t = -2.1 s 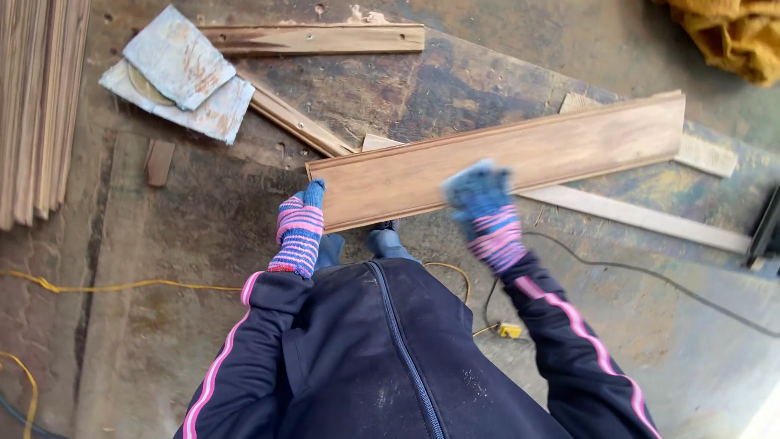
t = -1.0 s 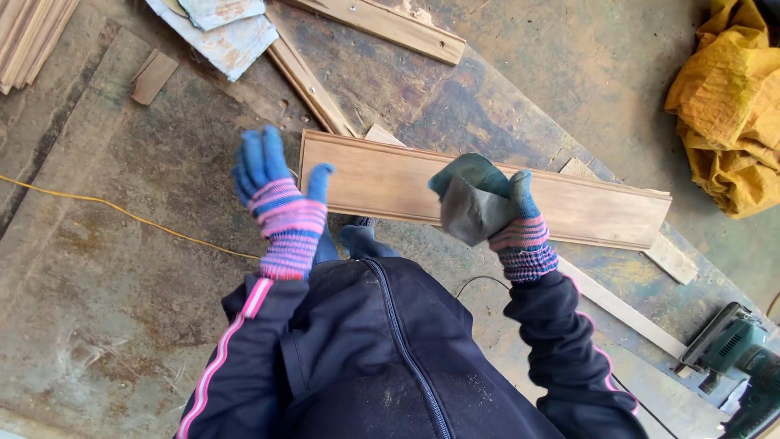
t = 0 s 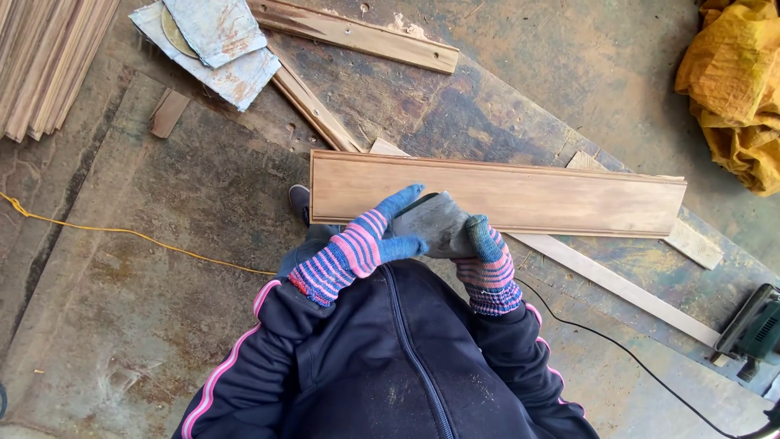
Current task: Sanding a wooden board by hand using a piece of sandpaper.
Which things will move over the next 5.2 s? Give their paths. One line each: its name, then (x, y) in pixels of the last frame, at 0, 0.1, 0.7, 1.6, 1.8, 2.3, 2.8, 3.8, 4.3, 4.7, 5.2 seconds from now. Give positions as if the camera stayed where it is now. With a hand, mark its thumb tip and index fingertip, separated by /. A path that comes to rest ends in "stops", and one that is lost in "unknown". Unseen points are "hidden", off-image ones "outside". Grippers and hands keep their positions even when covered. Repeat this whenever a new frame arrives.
wide grooved wooden board: (495, 196) (495, 196) (495, 196) (489, 184) (492, 181) (492, 167) (489, 167) (482, 166) (488, 170) (488, 170) (503, 180)
folded grey sandpaper piece: (435, 224) (436, 225) (436, 237) (479, 209) (436, 208) (431, 201) (447, 192) (468, 199) (479, 198) (470, 191) (505, 201)
left hand: (419, 251)/(414, 189) (420, 258)/(421, 194) (411, 230)/(410, 228) (337, 173)/(306, 165) (343, 170)/(321, 178) (347, 170)/(325, 186) (348, 171)/(327, 191) (350, 168)/(327, 191) (350, 171)/(327, 191) (344, 175)/(337, 188) (345, 172)/(333, 186)
right hand: (482, 223)/(452, 233) (484, 222)/(459, 238) (532, 224)/(514, 178) (453, 221)/(447, 196) (422, 225)/(415, 198) (415, 214)/(411, 192) (426, 210)/(417, 185) (438, 207)/(432, 192) (454, 208)/(447, 188) (448, 196)/(444, 183) (483, 201)/(489, 182)

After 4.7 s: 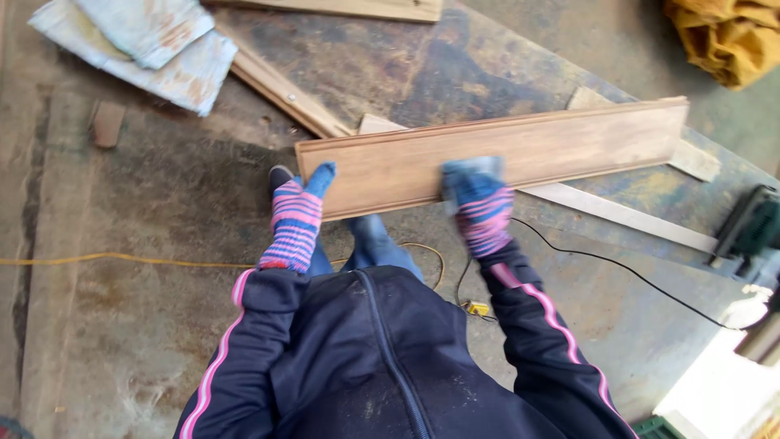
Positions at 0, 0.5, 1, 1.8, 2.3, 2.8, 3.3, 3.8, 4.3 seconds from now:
wide grooved wooden board: (492, 155) (506, 159) (520, 157) (524, 151) (527, 158) (514, 165) (513, 164) (510, 159) (521, 142)
folded grey sandpaper piece: (473, 178) (510, 182) (560, 190) (549, 185) (498, 156) (506, 152) (542, 161) (470, 161) (464, 145)
left hand: (333, 168)/(325, 178) (333, 164)/(321, 176) (339, 156)/(323, 176) (341, 150)/(328, 157) (338, 152)/(323, 167) (329, 159)/(316, 168) (338, 191)/(320, 180) (329, 206)/(330, 185) (328, 211)/(329, 193)
right hand: (449, 184)/(444, 171) (486, 183)/(493, 162) (529, 191)/(535, 169) (538, 194)/(537, 172) (479, 165)/(500, 135) (475, 164)/(492, 127) (508, 160)/(523, 133) (431, 166)/(432, 135) (426, 151)/(428, 121)

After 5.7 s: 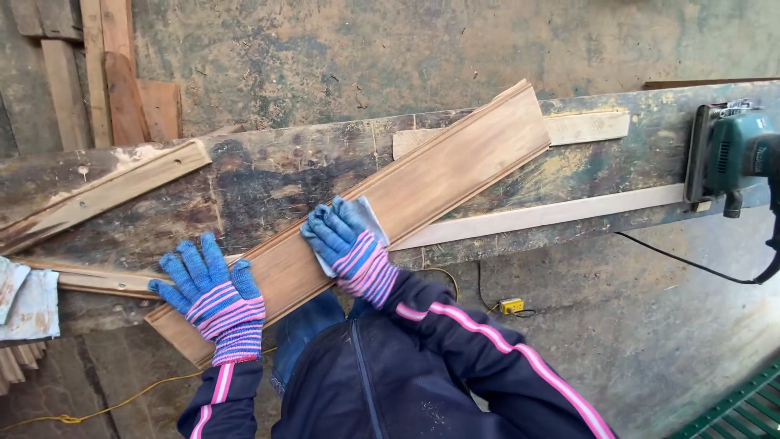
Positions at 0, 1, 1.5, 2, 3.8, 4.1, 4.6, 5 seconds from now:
wide grooved wooden board: (363, 223) (356, 228) (338, 233) (326, 256) (255, 301) (250, 297) (256, 285) (252, 291)
folded grey sandpaper piece: (349, 234) (490, 155) (468, 202) (343, 269) (363, 258) (465, 206) (430, 215) (388, 236)
left hand: (246, 259)/(205, 235) (244, 265)/(199, 240) (244, 265)/(198, 242) (232, 265)/(174, 260) (178, 287)/(133, 294) (183, 287)/(136, 295) (214, 283)/(170, 288) (185, 285)/(132, 292)
right hand: (338, 232)/(329, 208) (452, 166)/(461, 137) (434, 222)/(429, 192) (336, 297)/(309, 296) (371, 253)/(345, 250) (446, 238)/(425, 236) (419, 245)/(394, 246) (386, 262)/(362, 259)

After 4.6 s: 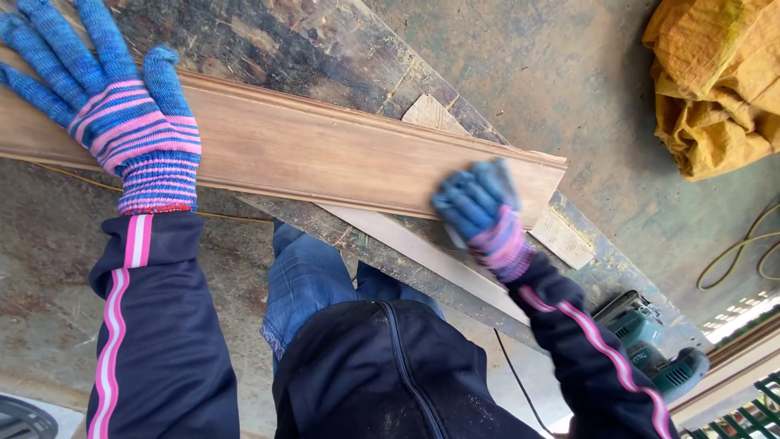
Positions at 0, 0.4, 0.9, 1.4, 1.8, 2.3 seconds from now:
wide grooved wooden board: (247, 137) (257, 138) (269, 148) (372, 151) (444, 159) (450, 174)
folded grey sandpaper piece: (483, 198) (434, 189) (435, 199) (571, 221) (489, 175) (525, 183)
left hand: (205, 95)/(137, 57) (190, 65)/(103, 11) (210, 67)/(126, 7) (292, 119)/(261, 34) (406, 159)/(433, 92) (415, 175)/(444, 113)
right hand: (445, 217)/(430, 202) (409, 212)/(394, 192) (406, 210)/(399, 184) (518, 210)/(548, 185) (463, 168)/(500, 143) (524, 162)/(562, 156)

